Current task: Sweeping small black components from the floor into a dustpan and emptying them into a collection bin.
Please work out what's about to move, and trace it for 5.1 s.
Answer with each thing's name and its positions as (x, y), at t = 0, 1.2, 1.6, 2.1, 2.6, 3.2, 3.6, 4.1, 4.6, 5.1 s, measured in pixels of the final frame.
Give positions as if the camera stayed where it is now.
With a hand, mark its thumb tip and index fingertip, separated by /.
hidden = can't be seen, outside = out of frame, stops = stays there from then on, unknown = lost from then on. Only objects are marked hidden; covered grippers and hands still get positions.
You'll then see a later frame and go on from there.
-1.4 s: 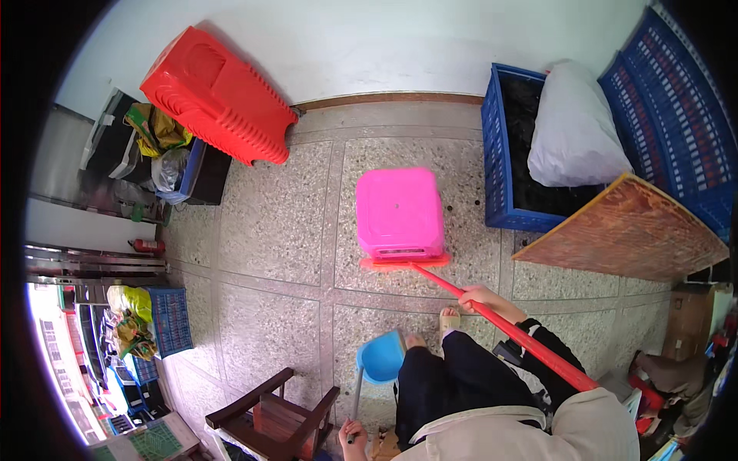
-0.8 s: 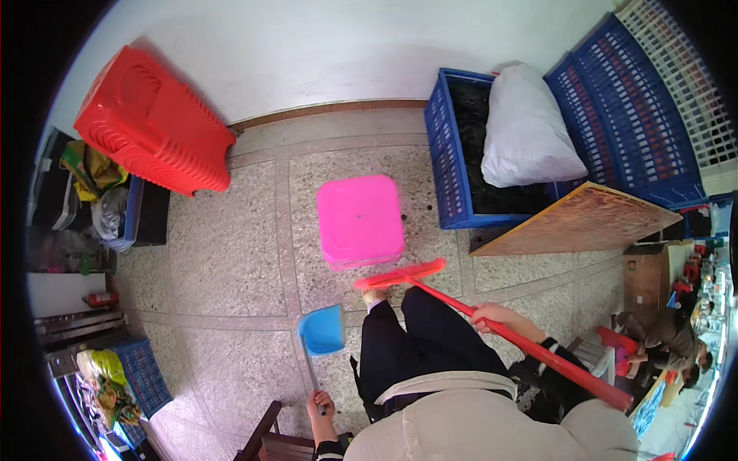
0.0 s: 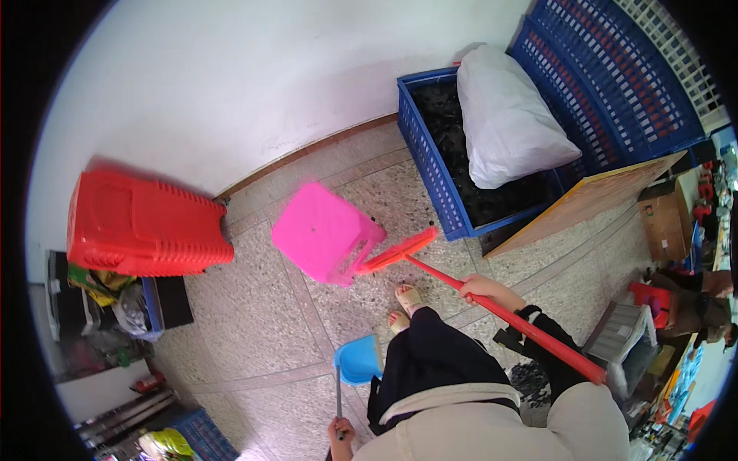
red broom: (447, 280) (502, 292) (512, 273) (483, 300) (432, 285) (498, 337) (494, 349) (528, 373) (561, 424) (595, 407)
blue long-handled dustpan: (356, 362) (349, 329) (349, 343) (347, 340) (351, 332) (348, 371) (348, 354) (358, 351) (432, 348) (515, 315)
left hand: (334, 417)/(336, 424) (321, 379)/(321, 385) (326, 396)/(322, 403) (322, 385)/(320, 392) (332, 404)/(336, 410) (329, 408)/(329, 414) (331, 407)/(330, 415) (354, 429)/(355, 436) (440, 383)/(438, 388) (538, 333)/(539, 339)
right hand: (461, 296)/(457, 292) (505, 307)/(503, 303) (517, 287)/(518, 291) (491, 318)/(486, 313) (442, 302)/(437, 298) (511, 360)/(508, 358) (501, 372)/(494, 361) (529, 390)/(528, 388) (556, 438)/(554, 438) (587, 424)/(585, 418)

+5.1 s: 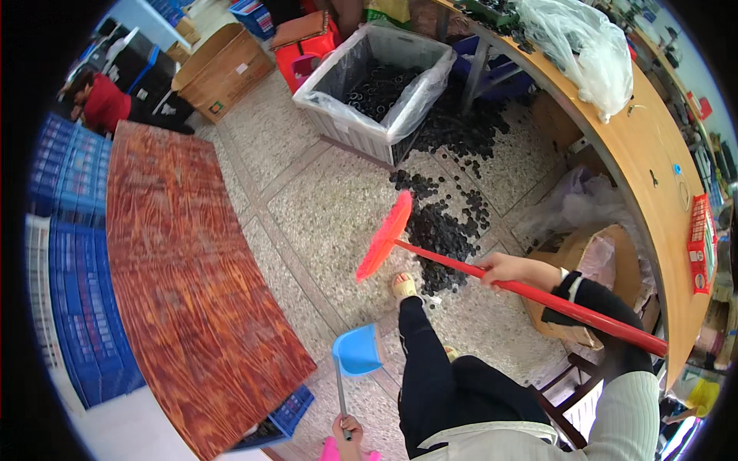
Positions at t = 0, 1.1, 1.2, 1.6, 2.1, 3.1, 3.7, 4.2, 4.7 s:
red broom: (450, 263) (495, 233) (502, 236) (513, 251) (488, 242) (523, 171) (543, 115) (542, 101) (552, 130)
blue long-handled dustpan: (356, 352) (349, 264) (354, 257) (349, 205) (359, 182) stops
left hand: (339, 418)/(343, 422) (291, 271)/(290, 275) (287, 251)/(286, 254) (268, 181)/(283, 187) (276, 152)/(287, 163) (515, 201)/(514, 199) (520, 124)/(527, 124) (519, 119)/(527, 119) (508, 179)/(510, 174)
right hand: (485, 284)/(474, 279) (513, 269)/(506, 267) (523, 282)/(515, 279) (526, 300)/(521, 295) (483, 287)/(480, 285) unknown

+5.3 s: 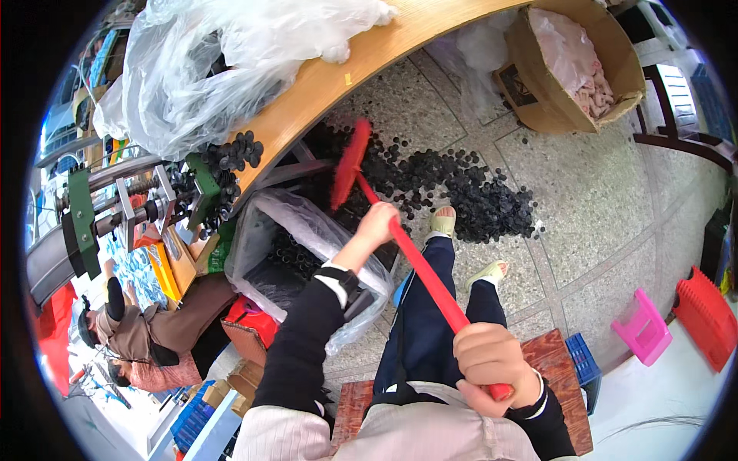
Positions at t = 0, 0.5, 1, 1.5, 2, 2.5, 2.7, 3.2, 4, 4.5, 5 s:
red broom: (372, 197) (466, 201) (375, 187) (502, 231) (407, 173) (542, 278) (550, 262) (560, 230) (562, 232) (557, 311) (586, 233)
left hand: (400, 228)/(396, 226) (499, 231)/(497, 231) (398, 220)/(394, 220) (483, 246)/(478, 244) (408, 197)/(410, 194) (513, 292)/(511, 289) (514, 266)/(511, 265) (517, 244)/(515, 240) (521, 198)/(520, 195) (514, 318)/(513, 313) (527, 241)/(528, 238)
right hand: (474, 380)/(485, 379) (591, 442)/(606, 433) (472, 377)/(501, 376) (594, 441)/(597, 442) (454, 323)/(462, 328) (563, 431)/(563, 437) (575, 411)/(574, 417) (573, 371)/(568, 374) (592, 331)/(585, 340) (549, 448)/(542, 452) (547, 390)/(546, 394)

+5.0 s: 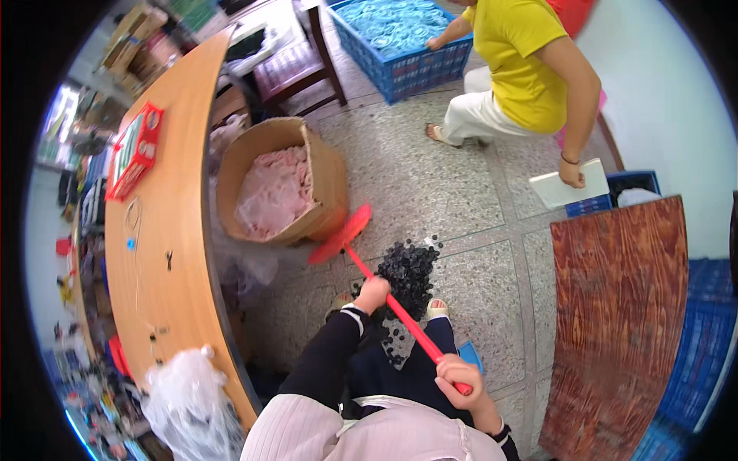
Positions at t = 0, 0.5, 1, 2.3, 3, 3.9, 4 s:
red broom: (364, 270) (332, 317) (300, 294) (311, 328) (395, 279) (443, 405) (451, 412)
left hand: (392, 297)/(391, 295) (363, 356)/(362, 352) (319, 316)/(322, 314) (316, 311)/(317, 309) (377, 285)/(381, 282) (414, 348)/(417, 345) (423, 349)/(425, 345)
right hand: (450, 377)/(453, 379) outside (274, 414)/(289, 426) (281, 403)/(294, 416) (353, 405)/(360, 420) outside outside

